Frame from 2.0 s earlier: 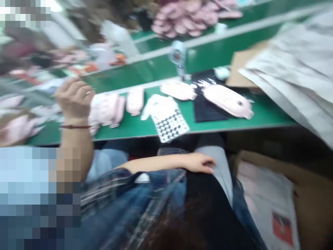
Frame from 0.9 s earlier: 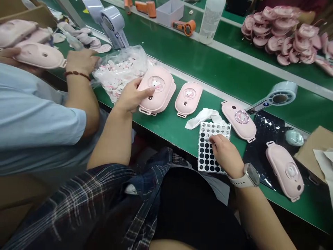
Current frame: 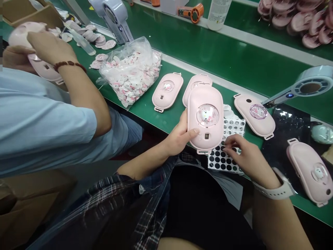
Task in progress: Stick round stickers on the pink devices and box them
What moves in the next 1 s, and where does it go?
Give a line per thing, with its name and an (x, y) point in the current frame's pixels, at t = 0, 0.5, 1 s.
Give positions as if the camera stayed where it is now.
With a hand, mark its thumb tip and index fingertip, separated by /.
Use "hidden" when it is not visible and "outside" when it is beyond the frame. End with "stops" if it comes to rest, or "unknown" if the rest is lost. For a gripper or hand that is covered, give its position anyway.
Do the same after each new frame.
pink oval device: (205, 118) (217, 120) (218, 121)
left hand: (200, 131)/(197, 107) (215, 145)/(206, 109) (217, 148)/(208, 110)
right hand: (226, 147)/(227, 147) (223, 147)/(235, 145) (225, 147)/(234, 147)

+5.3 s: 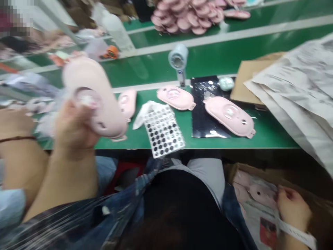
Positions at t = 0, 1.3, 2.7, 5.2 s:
pink oval device: (95, 97) (118, 138) (108, 136) hidden
left hand: (85, 101)/(84, 94) (113, 142)/(124, 129) (111, 143)/(119, 128) unknown
right hand: (276, 181)/(278, 188) (165, 129)/(161, 127) (127, 150)/(138, 142) unknown

